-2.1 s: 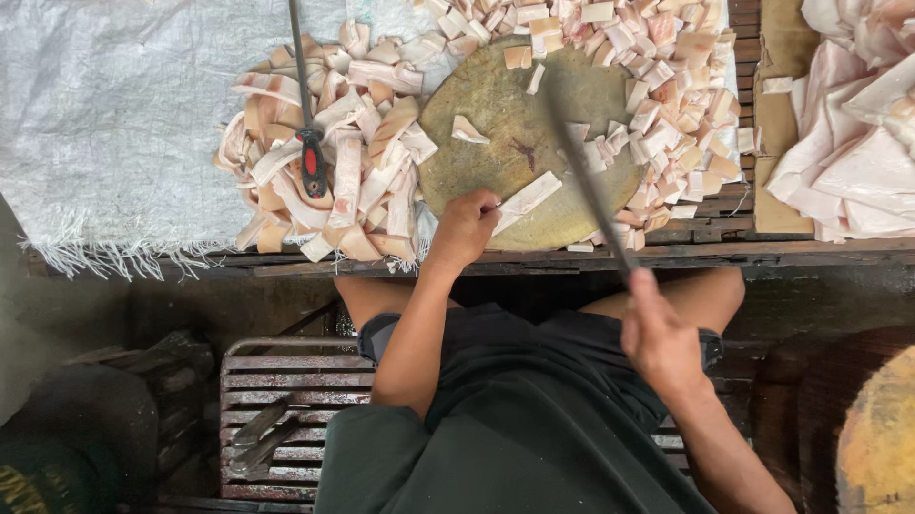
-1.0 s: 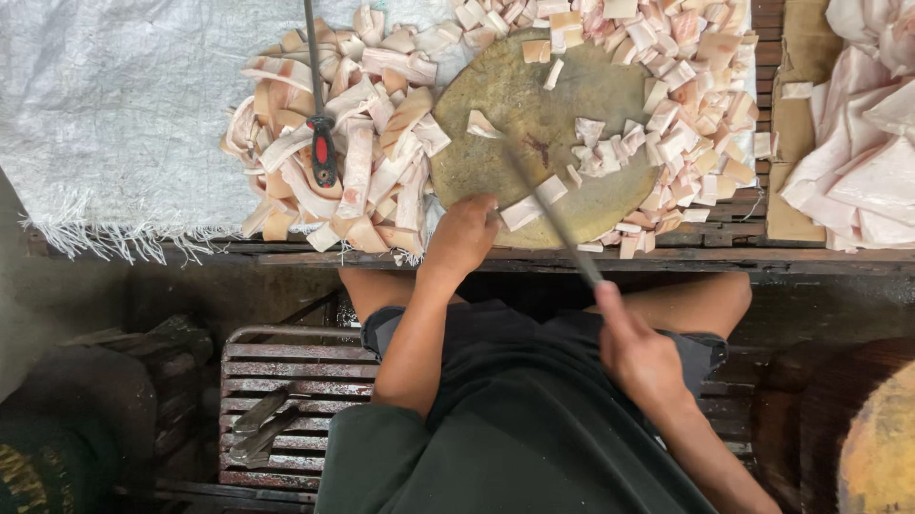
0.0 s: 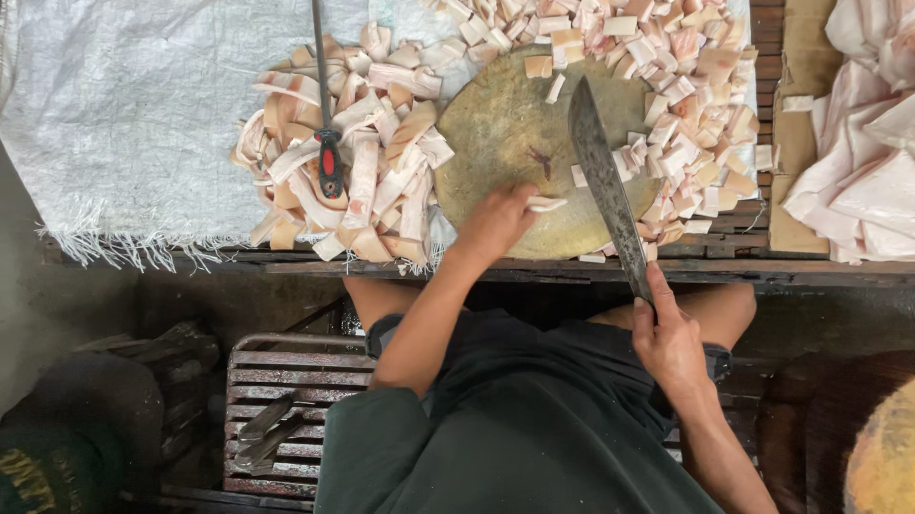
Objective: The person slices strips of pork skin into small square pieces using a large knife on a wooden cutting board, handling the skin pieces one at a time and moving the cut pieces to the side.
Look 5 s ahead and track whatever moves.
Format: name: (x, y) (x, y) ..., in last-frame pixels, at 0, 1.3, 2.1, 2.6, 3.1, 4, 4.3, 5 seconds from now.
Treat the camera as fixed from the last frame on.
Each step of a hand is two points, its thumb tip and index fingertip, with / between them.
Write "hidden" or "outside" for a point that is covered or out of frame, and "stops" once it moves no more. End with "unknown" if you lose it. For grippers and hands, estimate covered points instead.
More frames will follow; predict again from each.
large knife: (622, 228) (623, 207) (636, 214) (620, 232) (603, 231) (572, 245) (574, 274) (631, 226)
pale pork skin strip: (400, 177) hidden (554, 203) (548, 212) (535, 220) (529, 219) hidden hidden
wide pork skin strip: (433, 147) (433, 147) (433, 147) (433, 147) (433, 147) (433, 147) (445, 152) (556, 175)
left hand: (532, 214)/(528, 197) (415, 175)/(385, 139) (547, 236)/(536, 194) (539, 228)/(539, 207) (524, 237)/(519, 216) (520, 238)/(511, 207) (449, 172)/(445, 142) (522, 207)/(524, 191)
right hand: (641, 303)/(654, 262) (653, 269)/(655, 230) (659, 301)/(678, 263) (655, 315)/(661, 271) (639, 311)/(643, 270) (611, 318)/(613, 276) (618, 343)/(619, 299) (651, 293)/(663, 253)

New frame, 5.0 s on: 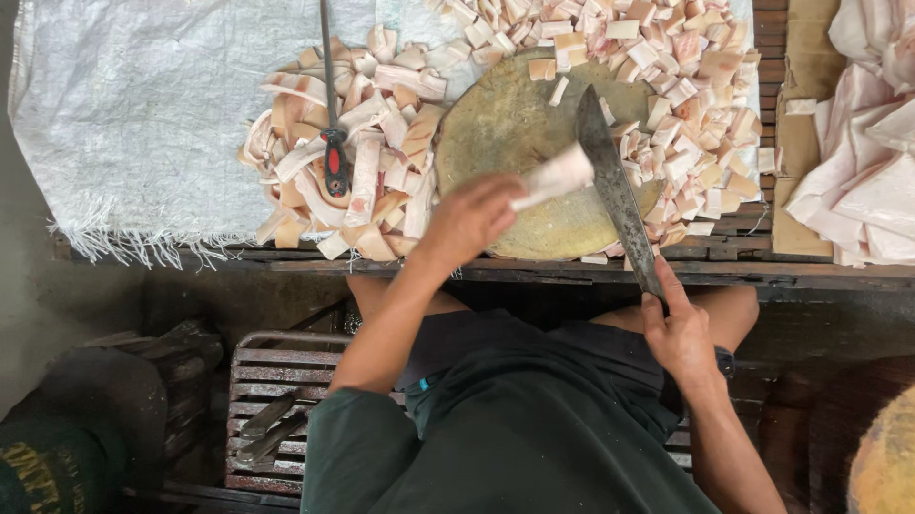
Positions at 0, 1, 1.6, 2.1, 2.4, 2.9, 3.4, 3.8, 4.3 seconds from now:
large knife: (629, 228) (635, 224) (569, 255) (570, 260) (690, 226) (684, 215) (617, 218) (623, 234) (623, 228)
wide pork skin strip: (552, 178) (545, 222) (532, 232) (533, 234) hidden hidden hidden hidden hidden
bunch of cut pork skin squares: hidden (611, 167) (611, 167) (611, 167) (605, 154) outside outside hidden hidden
straight pink pork skin strip: (419, 206) (419, 206) (419, 206) (419, 206) (419, 206) (419, 206) (419, 206) (419, 206) (519, 187)
left hand: (518, 211)/(520, 194) (506, 251)/(520, 238) (507, 246)/(521, 241) (518, 251)/(516, 245) (622, 246)/(598, 181) (587, 40)/outside (521, 27)/outside (398, 195)/(356, 156) (509, 217)/(507, 170)
right hand: (649, 296)/(661, 256) (646, 319)/(666, 282) (610, 331)/(607, 288) (605, 335)/(607, 289) (675, 308)/(706, 272) (665, 285)/(697, 251) (620, 269)/(636, 235) (621, 275)/(631, 235) (623, 293)/(647, 249)

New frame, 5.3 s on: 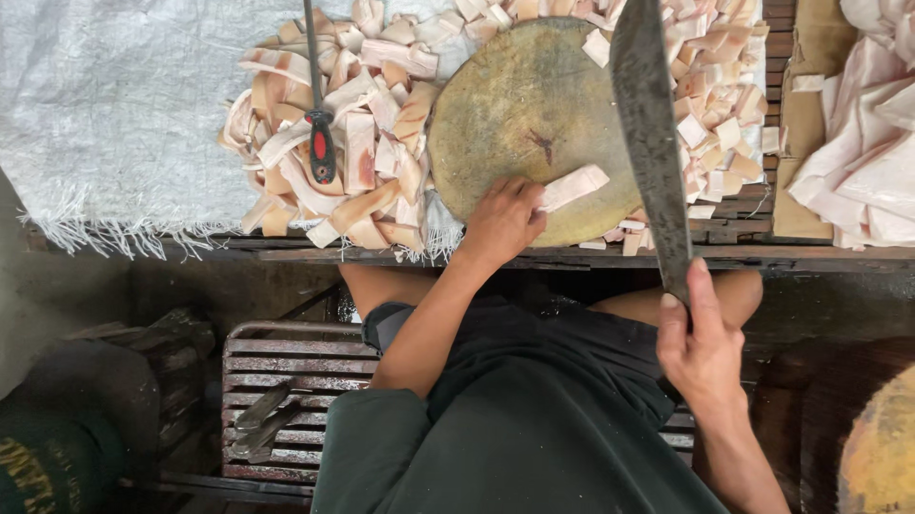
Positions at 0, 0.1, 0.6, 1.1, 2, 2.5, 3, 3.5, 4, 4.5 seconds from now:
large knife: (665, 207) (690, 205) (668, 221) (657, 219) (598, 220) (584, 231) (613, 210) (632, 211) (681, 197) (605, 219)
straight pink pork skin strip: (569, 188) (567, 187) (556, 195) (548, 197) (534, 197) (527, 202) hidden hidden hidden hidden
twisted pork skin strip: hidden hidden hidden hidden hidden hidden (408, 151) (556, 193) (548, 186) (539, 177)
left hand: (539, 214)/(535, 200) (537, 212)/(536, 196) (538, 216)/(536, 196) (539, 215)/(533, 196) (529, 219)/(522, 199) (511, 218)/(504, 198) (413, 168)/(399, 144) (554, 183)/(544, 203) (541, 169)/(545, 183) (530, 192)/(534, 164)
right hand: (676, 302)/(704, 262) (689, 304)/(724, 272) (682, 309)/(704, 267) (672, 307)/(691, 266) (636, 304)/(639, 262) (619, 301)/(622, 260) (641, 281)/(648, 239) (649, 289)/(666, 246) (690, 293)/(720, 258) (627, 286)/(632, 245)

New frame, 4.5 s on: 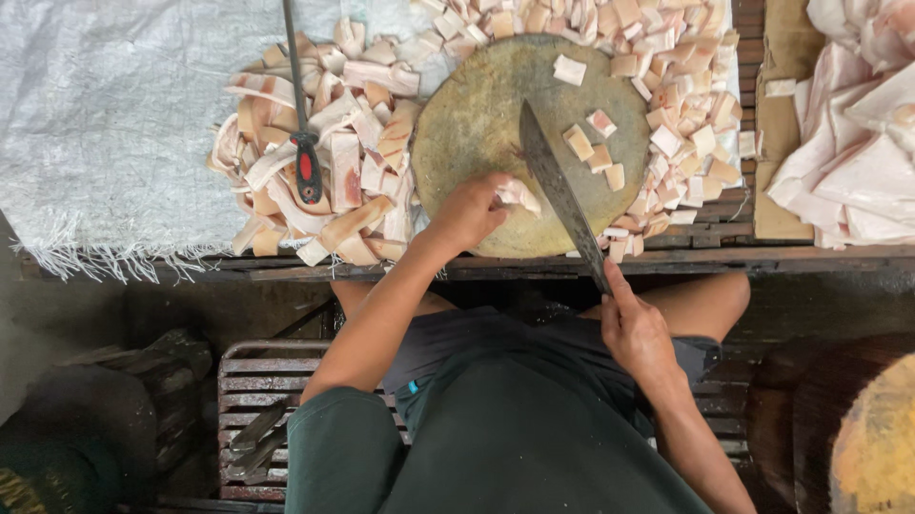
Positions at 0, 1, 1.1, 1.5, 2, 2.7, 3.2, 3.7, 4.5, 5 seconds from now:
large knife: (582, 236) (595, 233) (623, 231) (571, 250) (553, 248) (610, 199) (607, 195) (608, 198) (621, 202) (619, 201)
twisted pork skin strip: (516, 196) (520, 210) (520, 209) (520, 217) (516, 215) hidden hidden hidden hidden hidden
long pink pork skin strip: hidden hidden hidden hidden hidden hidden hidden hidden (509, 183) (479, 178)
broad white pork skin strip: hidden hidden hidden hidden hidden hidden hidden hidden (453, 126) (432, 129)
left hand: (507, 211)/(510, 182) (512, 214)/(508, 204) (509, 217)/(505, 207) (509, 230)/(507, 219) (506, 233)/(500, 226) (401, 214)/(378, 185) (401, 225)/(369, 194) (377, 189)/(362, 157) (495, 206)/(522, 174) (481, 151)/(506, 98)
right hand: (607, 301)/(610, 261) (627, 320)/(636, 280) (647, 322)/(665, 285) (602, 322)/(608, 282) (590, 318)/(592, 274) (637, 262)/(645, 225) (628, 257)/(638, 221) (619, 256)/(634, 221) (628, 253)/(641, 216) (623, 247)/(621, 226)

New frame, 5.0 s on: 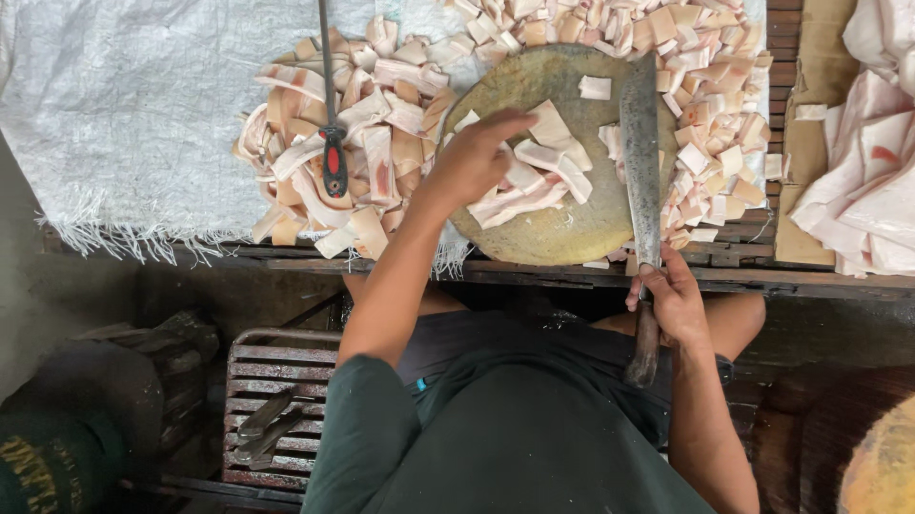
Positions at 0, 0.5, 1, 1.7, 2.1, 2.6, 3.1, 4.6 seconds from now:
large knife: (645, 221) (643, 222) (633, 224) (679, 228) (667, 235) (652, 244) (656, 245) (628, 265)
thick pink pork skin strip: (558, 166) (556, 162) (519, 132) (583, 136) (598, 231) (590, 224) (595, 225) hidden
curved pork skin strip: (558, 134) (558, 134) (558, 134) (558, 134) (558, 134) (558, 134) (558, 134) (538, 141)
left hand: (512, 164)/(542, 114) (544, 187)/(545, 133) (515, 149)/(487, 137) (544, 167)/(560, 144) (566, 254)/(582, 224) (577, 245)/(579, 226) (579, 251)/(582, 229) (499, 146)/(496, 109)
right hand: (646, 269)/(645, 247) (644, 270)/(643, 244) (659, 282)/(672, 241) (678, 286)/(697, 242) (675, 313)/(700, 272) (670, 329)/(688, 283) (674, 330)/(691, 287) (664, 343)/(671, 302)

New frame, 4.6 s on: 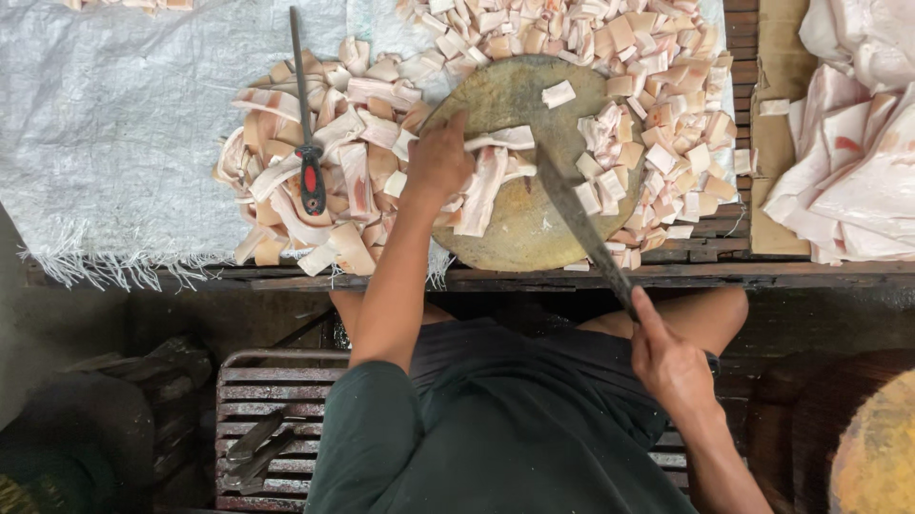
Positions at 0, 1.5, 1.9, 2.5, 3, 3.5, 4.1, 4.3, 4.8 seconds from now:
large knife: (600, 257) (604, 247) (623, 245) (599, 260) (588, 260) (594, 228) (571, 231) (565, 246) (580, 239)
curved pork skin strip: (495, 140) (573, 225) (566, 224) (548, 228) hidden hidden hidden hidden hidden
long pink pork skin strip: (482, 191) (482, 191) (482, 191) (482, 191) (444, 176) (401, 158) (483, 210) (448, 216) (485, 210)
long white pork skin strip: hidden (520, 168) (520, 168) (520, 168) (485, 175) (448, 178) stops
left hand: (468, 149)/(463, 113) (550, 250)/(547, 235) (552, 246)/(547, 233) (549, 251)/(539, 233) (447, 194)/(434, 173) (430, 168)/(423, 164) (495, 226)/(489, 208) (464, 233)/(456, 214) (490, 233)/(488, 213)
right hand: (640, 331)/(643, 290) (637, 330)/(641, 286) (641, 338)/(652, 289) (633, 337)/(636, 295) (628, 337)/(627, 295) (616, 289)/(622, 245) (594, 291)/(598, 251) (595, 310)/(597, 269) (606, 306)/(612, 264)

